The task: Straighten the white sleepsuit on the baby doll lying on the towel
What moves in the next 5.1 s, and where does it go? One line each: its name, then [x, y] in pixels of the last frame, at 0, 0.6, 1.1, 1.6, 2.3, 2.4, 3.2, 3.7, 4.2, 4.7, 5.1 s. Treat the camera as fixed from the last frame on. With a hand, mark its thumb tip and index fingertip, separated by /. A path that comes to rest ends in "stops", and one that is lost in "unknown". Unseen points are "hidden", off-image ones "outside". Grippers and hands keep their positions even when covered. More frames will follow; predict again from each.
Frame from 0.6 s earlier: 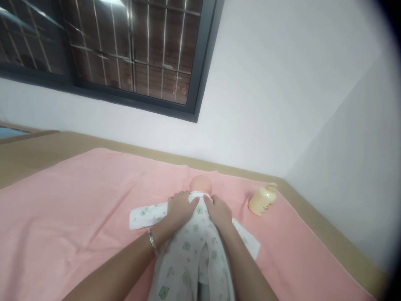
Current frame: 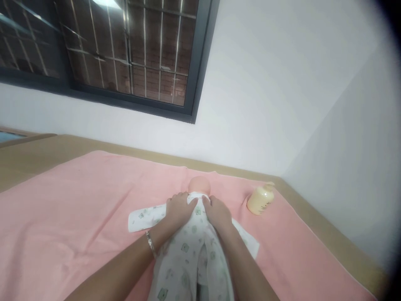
left hand: [196, 199]/[190, 203] [193, 208]/[192, 207] [195, 200]/[192, 200] [193, 206]/[193, 203] [198, 209]/[196, 205] [197, 207]/[195, 206] [195, 201]/[192, 202] [195, 206]/[192, 204] [196, 208]/[193, 206] [197, 201]/[192, 202] [195, 198]/[189, 203]

